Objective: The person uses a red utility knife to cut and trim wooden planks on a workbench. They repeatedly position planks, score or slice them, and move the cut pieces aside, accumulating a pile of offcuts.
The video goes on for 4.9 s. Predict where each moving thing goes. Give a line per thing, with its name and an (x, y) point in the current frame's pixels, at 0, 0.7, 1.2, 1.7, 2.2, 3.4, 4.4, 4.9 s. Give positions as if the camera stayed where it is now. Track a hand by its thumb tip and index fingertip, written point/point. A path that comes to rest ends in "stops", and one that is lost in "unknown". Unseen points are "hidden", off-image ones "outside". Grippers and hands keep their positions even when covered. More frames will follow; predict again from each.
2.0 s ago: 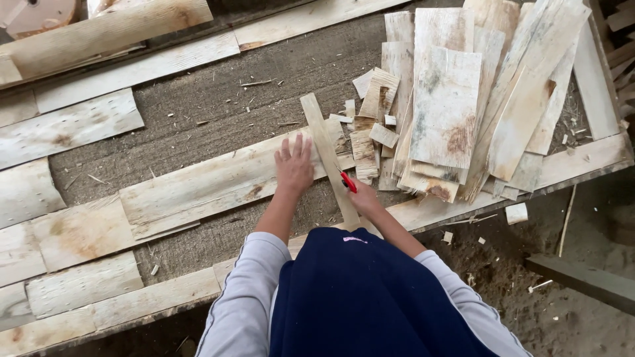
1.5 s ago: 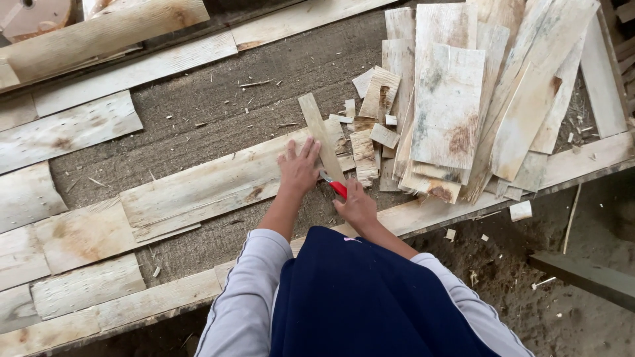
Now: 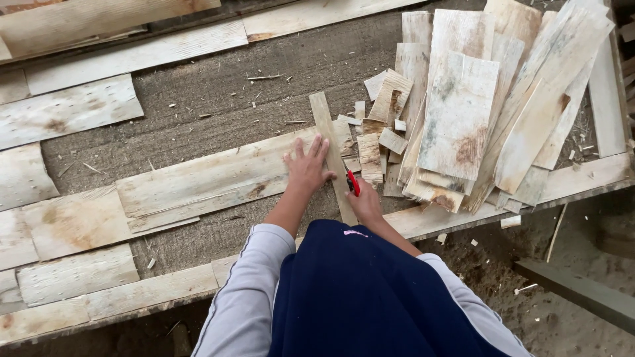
red utility knife: (352, 182) (352, 183) (350, 148) (337, 136) (344, 165) (337, 136) (358, 189) (338, 136)
right hand: (343, 193)/(350, 189) (342, 193)/(349, 188) (343, 158)/(352, 158) (333, 151)/(342, 149) (344, 182)/(349, 175) (335, 150)/(342, 148) (352, 203)/(361, 201) (333, 148)/(341, 146)

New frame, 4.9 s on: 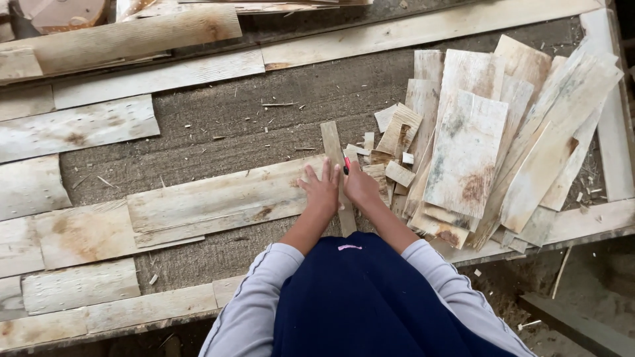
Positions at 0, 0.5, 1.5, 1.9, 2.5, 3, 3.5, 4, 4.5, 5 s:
red utility knife: (347, 165) (351, 190) (351, 172) (348, 164) (354, 206) (357, 223) (368, 204) (351, 174) (346, 161) (353, 199)
right hand: (342, 176)/(349, 175) (354, 206)/(357, 202) (346, 185)/(354, 181) (347, 179)/(351, 173) (357, 226)/(357, 221) (359, 243)/(362, 238) (364, 217)/(369, 214) (349, 185)/(355, 185) (342, 175)/(350, 171) (355, 216)/(358, 211)

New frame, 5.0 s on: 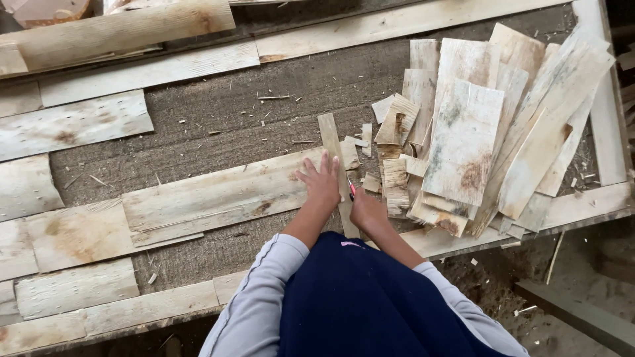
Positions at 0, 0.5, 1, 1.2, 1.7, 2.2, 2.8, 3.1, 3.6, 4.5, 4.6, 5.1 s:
red utility knife: (352, 190) (347, 161) (346, 165) (350, 176) (345, 186) (324, 174) (273, 167) (268, 161) (304, 139) (338, 173) (335, 166) (302, 142)
narrow wooden straightedge strip: (338, 176) (337, 175) (338, 173) (337, 175) (339, 176) (362, 152) stops
long pale plank with a split edge: (236, 195) (235, 195) (234, 195) (236, 198) (230, 198) (236, 194) (232, 195) (236, 195) (231, 161) (202, 163) (197, 162) (169, 157)
left hand: (335, 196)/(335, 160) (335, 198)/(334, 161) (338, 200)/(334, 161) (337, 199)/(334, 161) (323, 187)/(320, 171) (303, 204)/(297, 208) (289, 210)/(285, 204) (292, 206)/(291, 209) (309, 235)/(303, 238) (246, 188)/(252, 188) (239, 189)/(246, 188) (220, 188)/(214, 188)
right hand: (355, 207)/(358, 202) (344, 174)/(351, 169) (348, 181)/(355, 170) (348, 192)/(354, 183) (334, 205)/(351, 191) (329, 181)/(326, 174) (285, 183)/(276, 159) (282, 180)/(277, 158) (299, 164)/(307, 151) (326, 169)/(329, 162) (321, 162)/(324, 153) (286, 143)/(291, 132)

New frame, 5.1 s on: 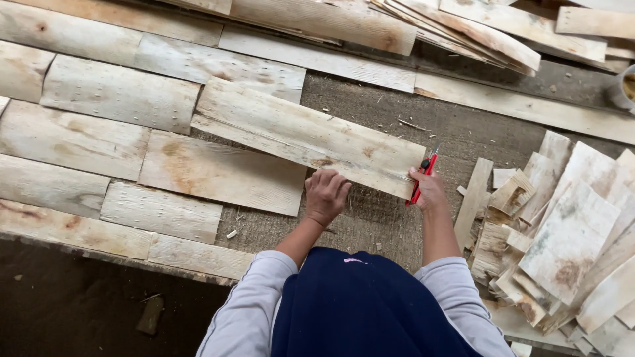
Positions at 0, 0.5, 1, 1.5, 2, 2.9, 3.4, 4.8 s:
red utility knife: (424, 176) (414, 167) (414, 164) (413, 165) (412, 163) (410, 159) (413, 149) (390, 198)
left hand: (350, 184)/(343, 182) (343, 182)/(343, 160) (337, 176)/(340, 157) (337, 175)/(340, 157) (335, 174)/(338, 157) (331, 173)/(337, 154) (331, 173)/(336, 154) (380, 214)/(389, 197)
right hand: (409, 170)/(415, 163) (400, 164)/(407, 155) (400, 159)/(406, 151) (401, 159)/(407, 151) (399, 158)/(406, 152) (396, 153)/(403, 150) (400, 157)/(406, 155) (385, 202)/(389, 194)

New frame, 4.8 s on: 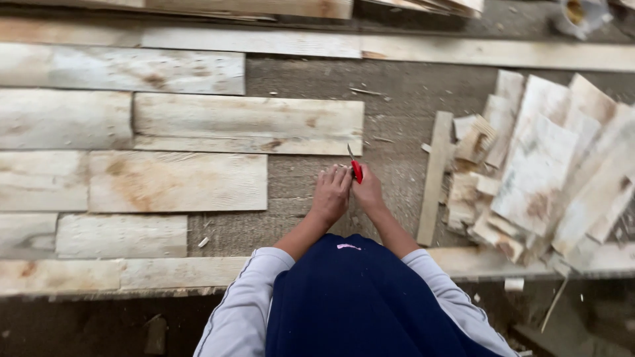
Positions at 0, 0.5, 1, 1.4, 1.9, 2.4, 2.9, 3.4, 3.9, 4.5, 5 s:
red utility knife: (356, 171) (461, 196) (497, 204) (633, 193) (513, 177) (464, 187) (517, 197) (624, 189) (567, 194) (455, 178) (429, 178)
short wide plank with dark stains: (535, 176) (535, 176) (536, 174) (600, 137) (416, 141) (375, 157) (452, 174) (494, 180) (506, 181) stops
medium plank with white and tan faces: (546, 100) (546, 100) (546, 100) (546, 100) (546, 100) (546, 100) (522, 145) (573, 125) (452, 105) (347, 136) (333, 166)
left hand: (347, 189)/(352, 170) (428, 223)/(435, 214) (483, 209)/(484, 203) (504, 201)/(499, 196) (425, 193)/(424, 177) (377, 188)/(368, 176) (448, 191)/(436, 174) (499, 199)/(482, 180) (476, 179)/(465, 161) (388, 200)/(385, 196) (373, 217)/(366, 184)
right hand: (352, 176)/(355, 167) (459, 203)/(461, 197) (492, 209)/(506, 204) (630, 185)/outside (500, 164)/(502, 163) (449, 174)/(451, 173) (497, 202)/(524, 193) (618, 190)/(621, 190) (557, 179)/(553, 169) (442, 170)/(447, 160) (415, 172)/(416, 163)

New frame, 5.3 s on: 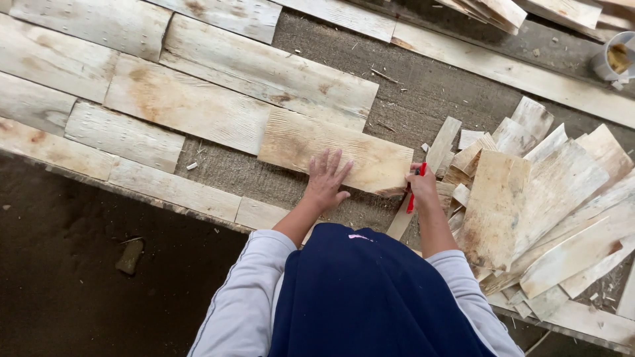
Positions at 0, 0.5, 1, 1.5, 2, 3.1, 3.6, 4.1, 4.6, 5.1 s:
red utility knife: (418, 182) (417, 182) (417, 183) (417, 183) (414, 180) (416, 188) (432, 207) (452, 217) (433, 213) (476, 221)
narrow wooden straightedge strip: (425, 177) (425, 177) (425, 177) (425, 177) (425, 177) (430, 177) (434, 173) (460, 194) (439, 180) (487, 193)
pile of small wood offcuts: (459, 181) (459, 181) (459, 181) (459, 181) (459, 181) (459, 181) (459, 181) (479, 205) (485, 210) (513, 211)
left hand: (349, 196)/(352, 163) (348, 191)/(350, 159) (345, 188)/(351, 159) (345, 188)/(351, 159) (345, 188)/(351, 159) (355, 187)/(351, 160) (403, 218)/(402, 216) (431, 226)/(431, 209) (418, 218)/(420, 202) (465, 222)/(463, 208)
right hand: (407, 176)/(410, 167) (407, 176)/(409, 168) (407, 178)/(409, 170) (407, 178)/(409, 171) (404, 178)/(411, 171) (403, 195)/(421, 190) (429, 214)/(434, 214) (450, 229)/(453, 227) (426, 213)/(433, 216) (476, 227)/(476, 229)

